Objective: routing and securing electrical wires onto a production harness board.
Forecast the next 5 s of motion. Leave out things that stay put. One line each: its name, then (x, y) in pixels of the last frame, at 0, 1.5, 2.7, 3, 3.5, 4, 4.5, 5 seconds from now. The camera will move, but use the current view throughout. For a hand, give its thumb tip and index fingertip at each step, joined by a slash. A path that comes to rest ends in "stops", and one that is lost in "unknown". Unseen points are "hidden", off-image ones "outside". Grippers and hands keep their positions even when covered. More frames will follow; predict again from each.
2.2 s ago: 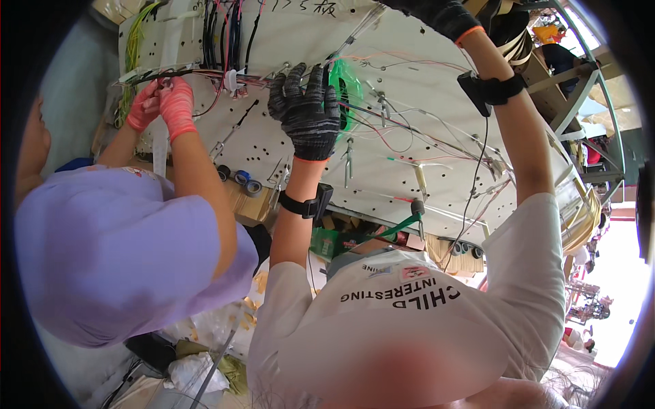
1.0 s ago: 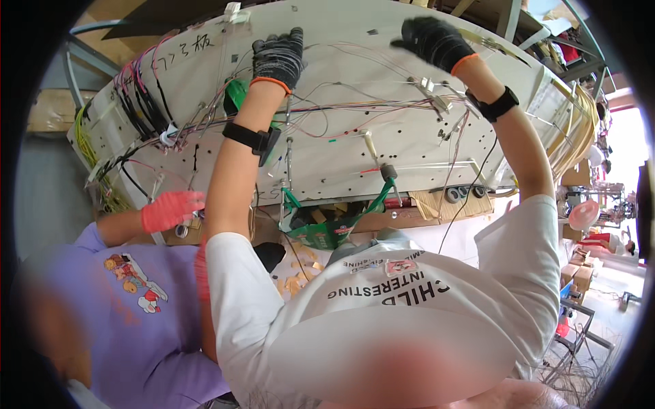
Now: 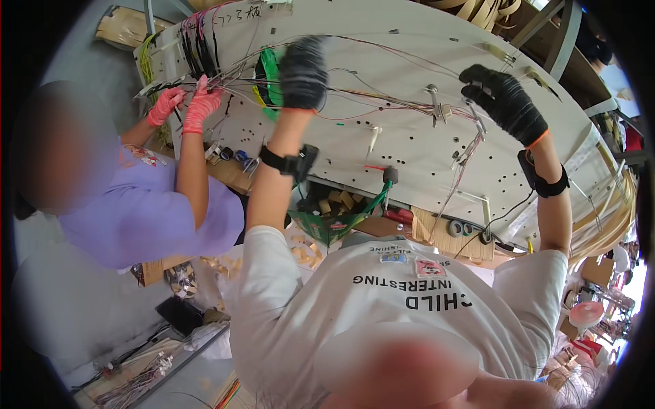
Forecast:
red and black wire branch with white connector: (368, 43) (341, 26) (354, 40) (351, 40) (357, 43) (371, 40) (360, 43) (374, 40)
left hand: (322, 56)/(323, 39) (507, 16)/(503, 11) (492, 65)/(496, 58) (494, 68)/(501, 62) (498, 71)/(502, 65) (494, 68)/(496, 60) (498, 74)/(497, 73) (292, 70)/(299, 66)
right hand: (467, 90)/(465, 75) (529, 42)/(510, 14) (520, 71)/(515, 63) (515, 73)/(513, 63) (518, 76)/(514, 62) (523, 75)/(514, 59) (517, 84)/(518, 69) (529, 74)/(525, 59)

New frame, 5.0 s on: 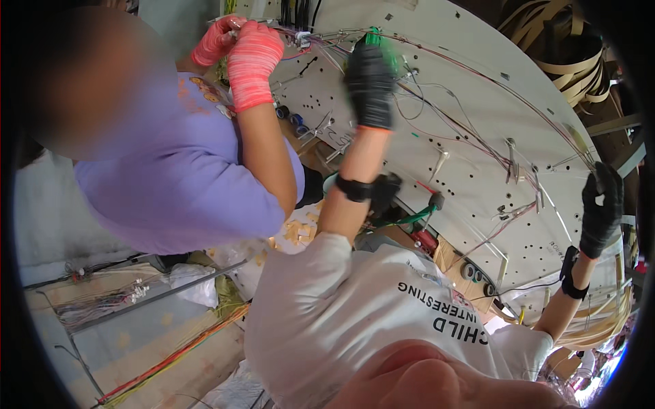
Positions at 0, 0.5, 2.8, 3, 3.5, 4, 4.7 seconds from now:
red and black wire branch with white connector: (481, 74) (470, 63) (486, 74) (510, 87) (506, 95) (496, 86) (475, 75)
left hand: (394, 66)/(403, 65) (332, 48)/(332, 54) (390, 44)/(388, 46) (409, 51)/(408, 52) (424, 170)/(433, 167) (570, 144)/(581, 135) (560, 128)/(561, 123)
right hand: (598, 175)/(601, 162) (615, 165)/(619, 160) (589, 147)/(593, 129) (598, 147)/(599, 147) (591, 158)/(592, 152) (585, 156)/(591, 150) (582, 139)/(585, 133)

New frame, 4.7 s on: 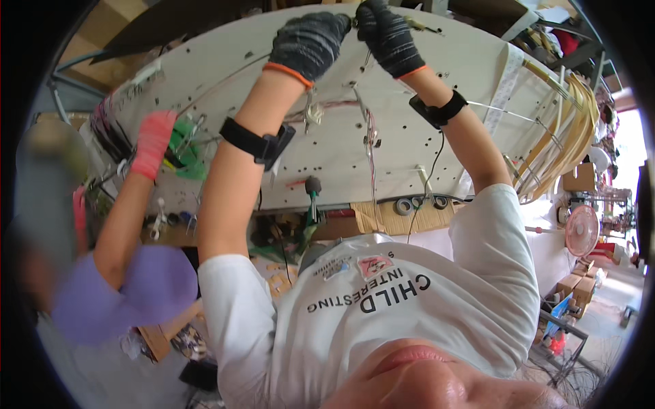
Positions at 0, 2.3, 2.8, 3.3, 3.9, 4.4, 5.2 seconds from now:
red and black wire branch with white connector: (235, 74) (206, 93) stops
long multicolored wire bundle: (338, 103) (247, 119) (213, 136) (231, 142) (218, 149) (219, 142) (219, 142)
single black wire: hidden hidden (216, 131) (202, 126) (205, 132) (230, 152) (242, 139)
left hand: (332, 32)/(334, 26) (275, 136)/(269, 131) (187, 146)/(193, 134) (186, 151)/(187, 144) (185, 152)/(182, 158) (192, 140)/(160, 163) (202, 138)/(195, 134)
right hand: (362, 16)/(362, 8) (224, 138)/(228, 134) (229, 130)/(225, 127) (218, 114)/(215, 109) (224, 115)/(215, 104) (298, 161)/(281, 153) (309, 152)/(295, 141)

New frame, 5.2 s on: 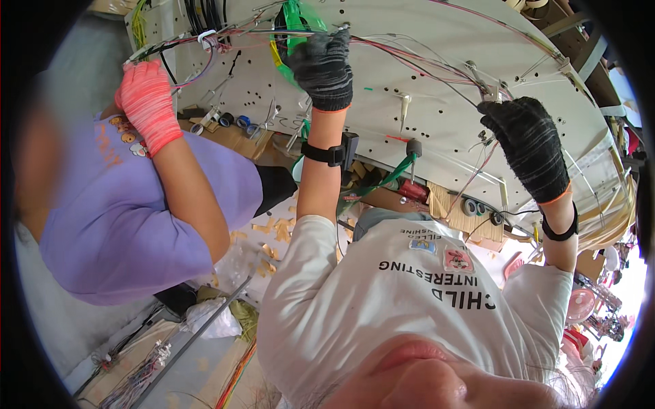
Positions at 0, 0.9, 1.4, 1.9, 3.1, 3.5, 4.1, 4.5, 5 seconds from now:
long multicolored wire bundle: (430, 63) (430, 63) (430, 63) (430, 63) (430, 63) (430, 63) (522, 106) (548, 126) (541, 124)
single black wire: (425, 70) (377, 89) (365, 90) (371, 88) hidden hidden (350, 83) stops
left hand: (338, 46)/(333, 37) (348, 84)/(353, 80) (319, 57)/(323, 52) (357, 36)/(351, 60) (384, 108)/(380, 110) (339, 109)/(340, 110) (464, 91)/(479, 78) (501, 154)/(520, 143) (547, 141)/(559, 136)
right hand: (492, 123)/(487, 107) (453, 172)/(446, 157) (422, 163)/(426, 161) (412, 165)/(414, 160) (412, 143)/(409, 135) (400, 135)/(405, 128) (531, 142)/(522, 139) (558, 155)/(546, 144) (566, 150)/(571, 139)

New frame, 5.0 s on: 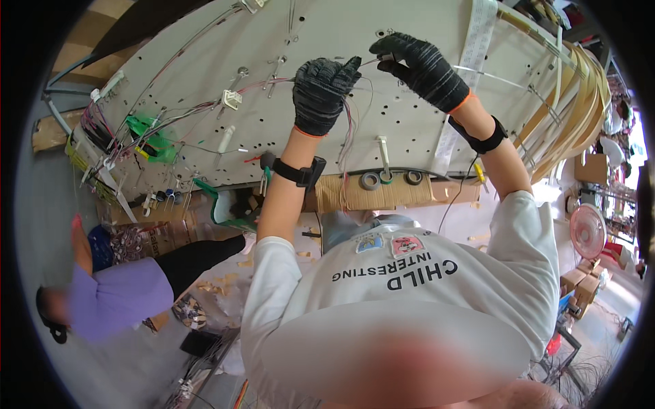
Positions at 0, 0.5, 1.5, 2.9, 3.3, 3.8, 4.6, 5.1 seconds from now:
long multicolored wire bundle: (281, 81) (300, 74) (316, 76) (251, 90) stops
thin pink wire: (368, 62) (306, 32) hidden (280, 48) stops
white sleeved wire: hidden hidden (320, 67) (309, 103) (266, 88) (230, 126) (193, 126) (234, 126)
left hand: (352, 76)/(357, 59) (379, 77)/(387, 66) (403, 86)/(407, 78) (264, 128)/(265, 123) (220, 143)/(217, 139) (218, 122)/(211, 123) (195, 137)/(199, 134) (233, 147)/(235, 145)
right hand: (380, 65)/(373, 48) outside (418, 114)/(409, 111) (347, 128)/(350, 87) (277, 104)/(278, 103) (252, 142)/(249, 138) (234, 169)/(228, 156) (235, 149)/(232, 142)

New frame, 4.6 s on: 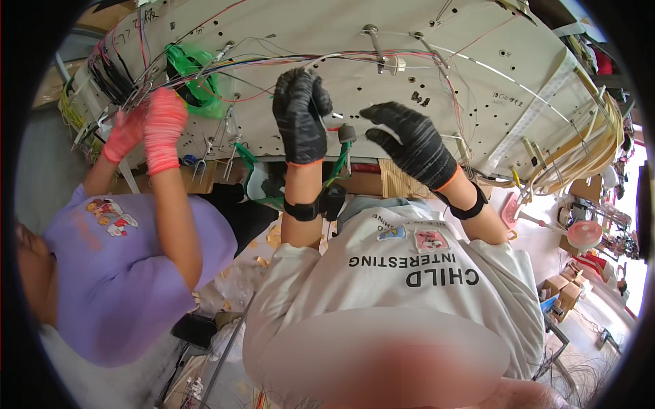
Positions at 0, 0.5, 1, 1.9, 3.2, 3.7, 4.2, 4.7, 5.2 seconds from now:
long multicolored wire bundle: (379, 53) (379, 53) (369, 52) (359, 54) (364, 43) (364, 43) (417, 55) (441, 62) (424, 56)
single black wire: (251, 84) (251, 84) (251, 84) (251, 84) (274, 93) hidden hidden hidden hidden
white sleeved wire: (315, 65) (369, 83) (331, 54) (270, 103) (270, 168) (284, 150) (285, 128) (357, 143) (357, 143)
left hand: (316, 81)/(320, 78) (358, 109)/(356, 107) (339, 70)/(335, 53) (314, 125)/(309, 121) (278, 179)/(282, 183) (289, 177)/(294, 176) (319, 194)/(313, 183) (424, 91)/(424, 63) (388, 66)/(386, 48)
right hand: (370, 136)/(365, 119) (377, 112)/(367, 103) (403, 76)/(399, 61) (411, 149)/(411, 90) (317, 124)/(302, 123) (349, 149)/(338, 122) (463, 76)/(448, 67) (487, 89)/(477, 90) (504, 138)/(496, 141)

